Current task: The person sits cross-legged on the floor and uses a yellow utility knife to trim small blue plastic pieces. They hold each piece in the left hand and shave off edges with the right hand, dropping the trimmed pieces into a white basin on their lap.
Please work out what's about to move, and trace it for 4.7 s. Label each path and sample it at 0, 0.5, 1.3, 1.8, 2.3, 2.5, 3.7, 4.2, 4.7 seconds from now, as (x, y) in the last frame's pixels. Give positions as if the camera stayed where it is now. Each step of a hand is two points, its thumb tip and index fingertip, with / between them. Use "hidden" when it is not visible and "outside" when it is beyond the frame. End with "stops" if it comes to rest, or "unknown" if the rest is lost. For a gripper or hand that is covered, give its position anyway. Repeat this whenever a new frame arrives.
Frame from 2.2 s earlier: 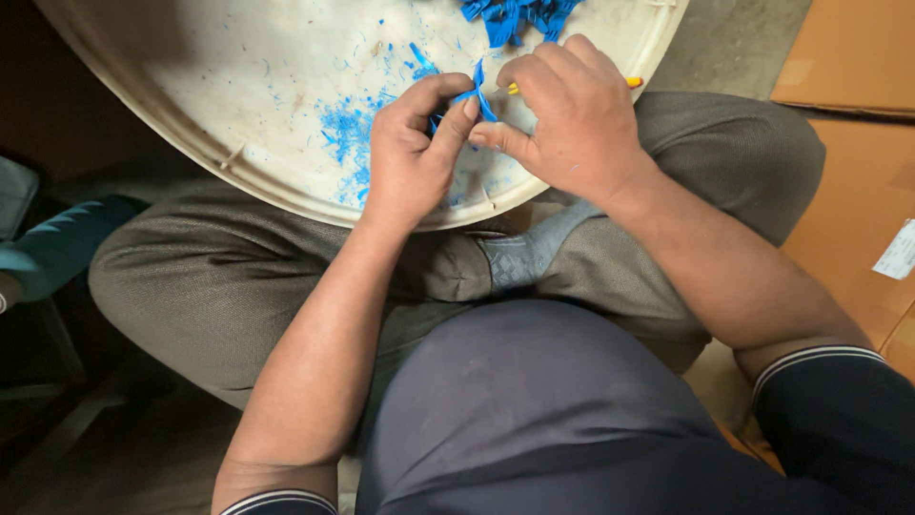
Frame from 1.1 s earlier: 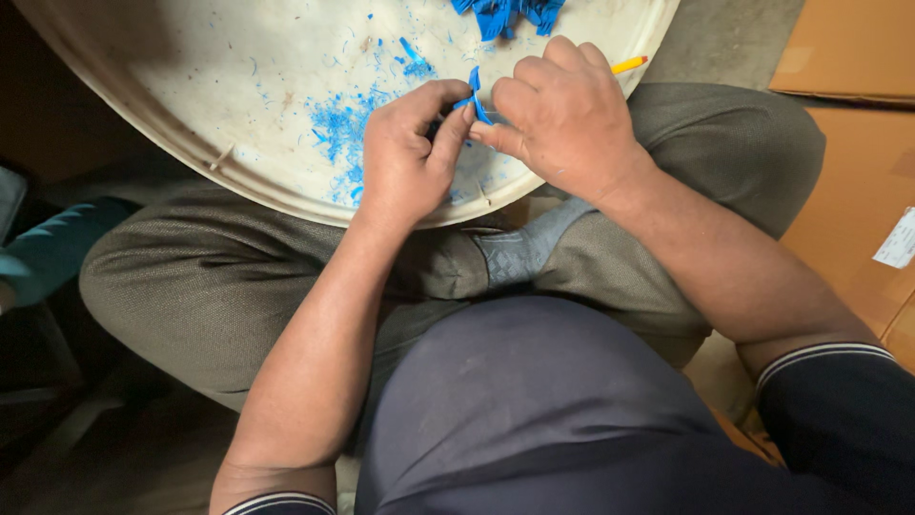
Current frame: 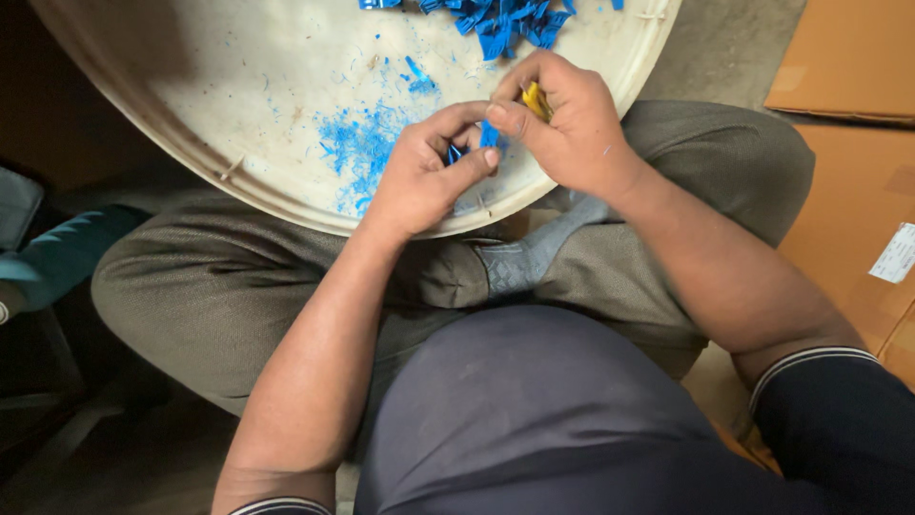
yellow utility knife: (538, 102) (515, 117) (545, 97) (562, 86) (543, 131) (503, 147) (531, 144) (527, 141) (531, 117)
small blue plastic piece: (489, 134) (474, 109) (470, 117) hidden hidden hidden hidden hidden hidden
small blue plastic piece: hidden hidden hidden hidden (468, 134) (463, 145) (499, 142) (504, 150) (493, 123)
handful of blue plastic pieces: (453, 153) (441, 145) (442, 148) (433, 129) (450, 157) (450, 163) (451, 167) (454, 173) (456, 165)
left hand: (493, 156)/(498, 114) (481, 141)/(477, 93) (484, 142)/(475, 106) (475, 123)/(459, 135) (458, 111)/(462, 136) (462, 108)/(475, 118) (487, 142)/(498, 147) (492, 143)/(503, 154) (478, 123)/(494, 119)
right hand: (498, 106)/(509, 90) (501, 124)/(497, 112) (506, 107)/(503, 90) (499, 97)/(503, 78) (495, 149)/(483, 138) (489, 158)/(480, 136) (480, 172)/(534, 145) (481, 179)/(540, 151) (492, 137)/(516, 126)

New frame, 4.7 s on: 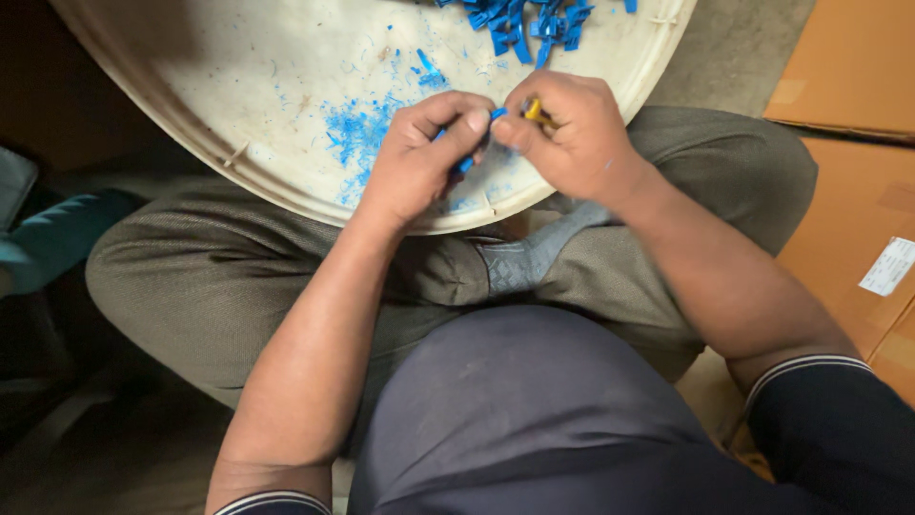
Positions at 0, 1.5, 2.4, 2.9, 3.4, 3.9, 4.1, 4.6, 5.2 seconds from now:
yellow utility knife: (535, 110) (563, 134) (580, 110) (586, 106) (536, 129) (548, 115) (552, 101) (537, 85) (562, 107)
small blue plastic piece: (496, 116) (497, 112) (490, 108) (490, 107) (493, 117) (496, 131) (498, 128) (485, 98) (487, 101)
handful of blue plastic pieces: (457, 157) (442, 135) (451, 145) (447, 141) (444, 136) (462, 153) (467, 146) (450, 131) (457, 131)
left hand: (481, 114)/(497, 111) (485, 118)/(488, 107) (486, 122)/(483, 104) (484, 121)/(482, 105) (484, 116)/(490, 99) (493, 123)/(499, 105) (507, 149)/(509, 117) (486, 133)/(492, 90) (492, 128)/(490, 83)
right hand: (495, 130)/(520, 120) (475, 158)/(521, 141) (495, 152)/(531, 125) (494, 152)/(537, 130) (491, 155)/(505, 95) (502, 127)/(521, 112) (512, 111)/(537, 106) (523, 97)/(516, 81) (504, 118)/(504, 101)

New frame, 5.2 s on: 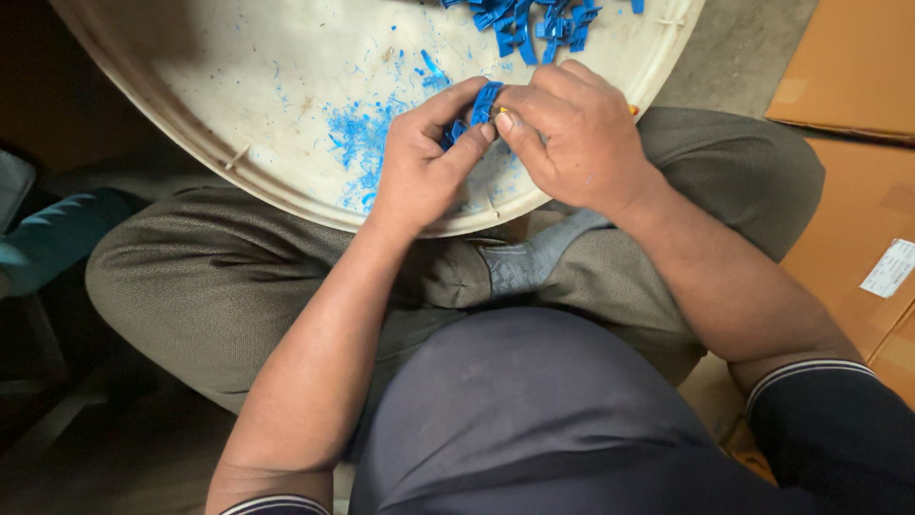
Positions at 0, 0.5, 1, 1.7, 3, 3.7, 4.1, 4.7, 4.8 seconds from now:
yellow utility knife: (560, 110) (510, 99) (513, 109) hidden (534, 125) (537, 140) (585, 49) (563, 82) (563, 81)
small blue plastic piece: (485, 103) (484, 93) (480, 94) (486, 104) (513, 140) (508, 132) (452, 94) (472, 109) (473, 108)
handful of blue plastic pieces: (455, 133) (451, 131) (448, 132) (451, 132) (466, 177) (467, 175) (454, 147) (454, 139) (456, 138)
left hand: (490, 130)/(488, 85) (496, 125)/(488, 77) (493, 128)/(489, 84) (493, 137)/(496, 95) (497, 144)/(514, 142) (490, 135)/(505, 129) (472, 108)/(465, 89) (494, 156)/(492, 79) (494, 156)/(493, 80)
right hand: (502, 120)/(502, 103) (505, 106)/(494, 96) (504, 114)/(501, 103) (505, 117)/(506, 127) (492, 181)/(534, 136) (488, 161)/(544, 137) (550, 47)/(557, 20) (519, 95)/(533, 63) (521, 94)/(529, 62)

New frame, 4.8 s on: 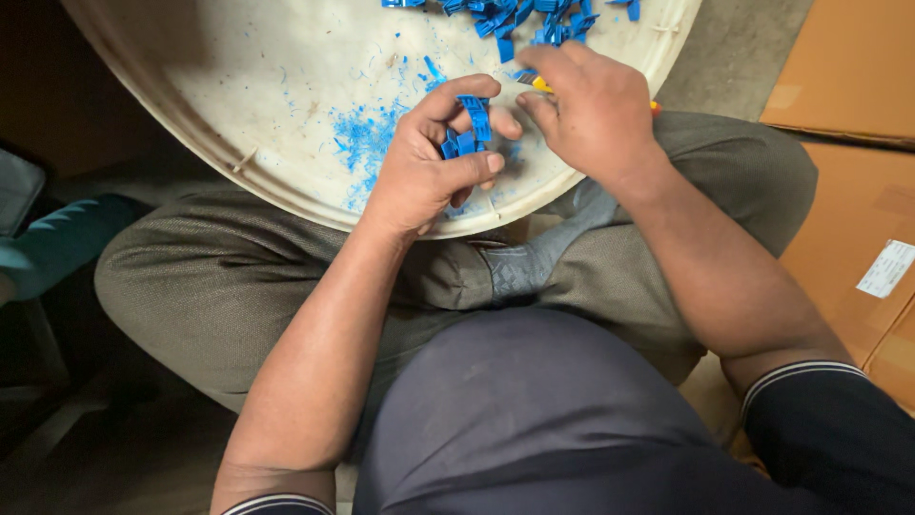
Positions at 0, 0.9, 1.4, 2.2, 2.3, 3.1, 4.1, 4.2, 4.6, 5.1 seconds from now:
yellow utility knife: (565, 89) (535, 114) (533, 111) (533, 126) (535, 129) (544, 105) (532, 104) (528, 115) stops
small blue plastic piece: (523, 73) (502, 117) (506, 128) (509, 123) (507, 121) (483, 107) (496, 118) (503, 125) stops
handful of blue plastic pieces: (459, 145) (465, 144) (469, 160) (471, 164) (471, 163) (436, 110) (455, 137) (461, 145) (465, 157) (466, 161)
left hand: (496, 163)/(495, 88) (489, 116)/(502, 111) (492, 127)/(506, 119) (492, 122)/(506, 116) (490, 123)/(505, 116) (477, 106)/(471, 99) (490, 123)/(496, 118) (489, 124)/(498, 123) stops
right hand: (522, 102)/(531, 70) (497, 147)/(517, 109) (487, 162)/(526, 117) (486, 149)/(543, 134) (483, 147)/(544, 134) (514, 115)/(516, 108) (487, 162)/(523, 106) (483, 164)/(527, 116) (481, 164)/(541, 126) (480, 159)/(531, 125)

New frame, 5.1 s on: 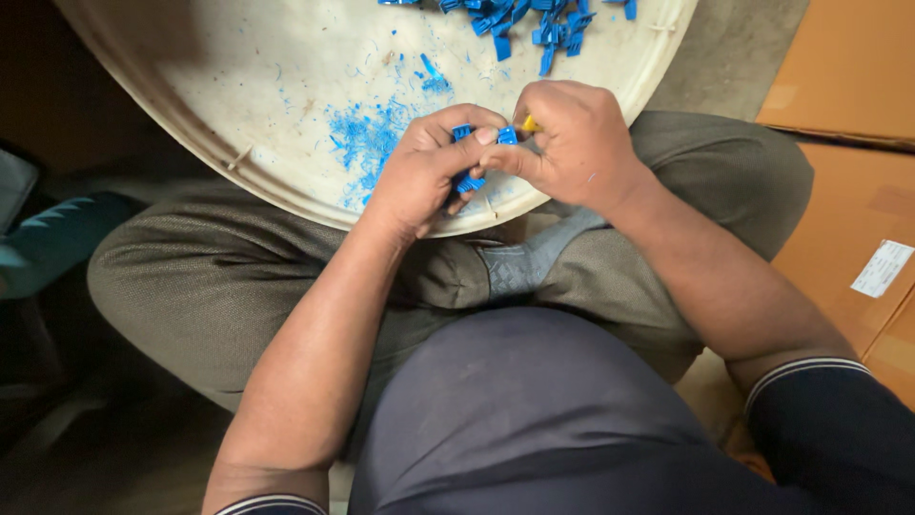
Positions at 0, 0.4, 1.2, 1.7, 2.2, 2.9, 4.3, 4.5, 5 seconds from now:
yellow utility knife: (530, 124) (529, 133) (553, 100) (525, 125) (525, 136) (575, 112) (554, 108) (570, 92) (524, 116)
small blue plastic piece: (506, 136) (509, 140) (500, 113) (501, 117) (504, 120) (494, 113) (502, 138) (506, 124) (489, 117)
handful of blue plastic pieces: (467, 166) (468, 167) (466, 149) (458, 127) (459, 128) (455, 132) (467, 148) (467, 147) (455, 141)
left hand: (492, 131)/(506, 133) (494, 134)/(509, 134) (482, 115)/(496, 106) (490, 123)/(495, 110) (492, 124)/(497, 114) (484, 125)/(484, 110) (501, 140)/(506, 119) (512, 157)/(509, 123) (503, 154)/(497, 105)
right hand: (481, 164)/(532, 131) (481, 171)/(535, 141) (507, 123)/(525, 99) (478, 170)/(521, 122) (482, 164)/(535, 145) (487, 160)/(524, 121) (508, 122)/(525, 112) (527, 88)/(534, 86) (516, 122)/(512, 107)

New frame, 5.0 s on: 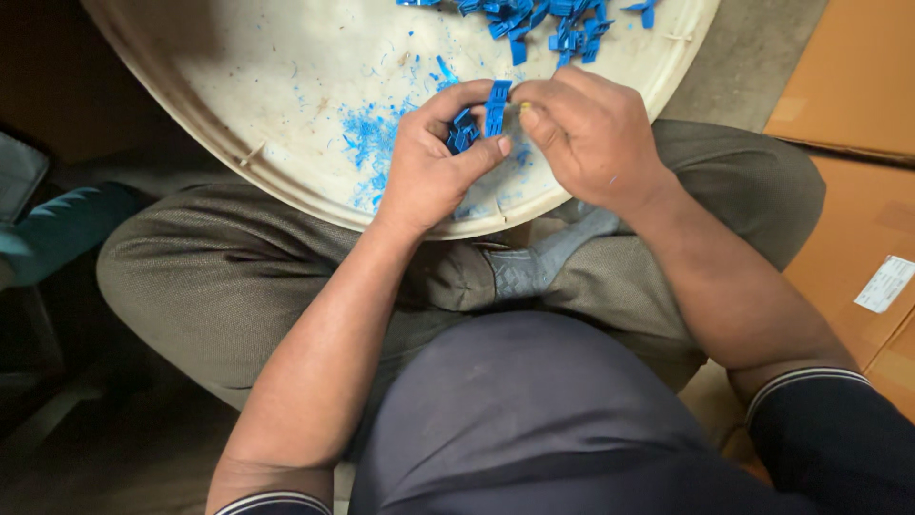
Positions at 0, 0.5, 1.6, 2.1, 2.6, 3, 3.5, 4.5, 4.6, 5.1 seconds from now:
yellow utility knife: (532, 107) (572, 110) (554, 81) (555, 101) (549, 96) (496, 113) (484, 115) (510, 164) (513, 145) (532, 122)
handful of blue plastic pieces: (460, 133) (459, 135) (454, 124) (466, 158) (476, 162) (445, 156) (404, 154) hidden hidden hidden
left hand: (510, 147)/(505, 96) (507, 147)/(502, 99) (507, 134)/(490, 97) (473, 98)/(495, 71) (474, 97)/(502, 113) (447, 95)/(470, 106) (379, 81)/(422, 72) unknown
right hand: (524, 113)/(520, 98) (513, 123)/(516, 115) (536, 92)/(530, 65) (516, 116)/(515, 86) (519, 112)/(520, 116) (468, 132)/(471, 127) (466, 123)/(464, 55) (489, 176)/(482, 153) (492, 173)/(486, 151) (527, 139)/(529, 122)

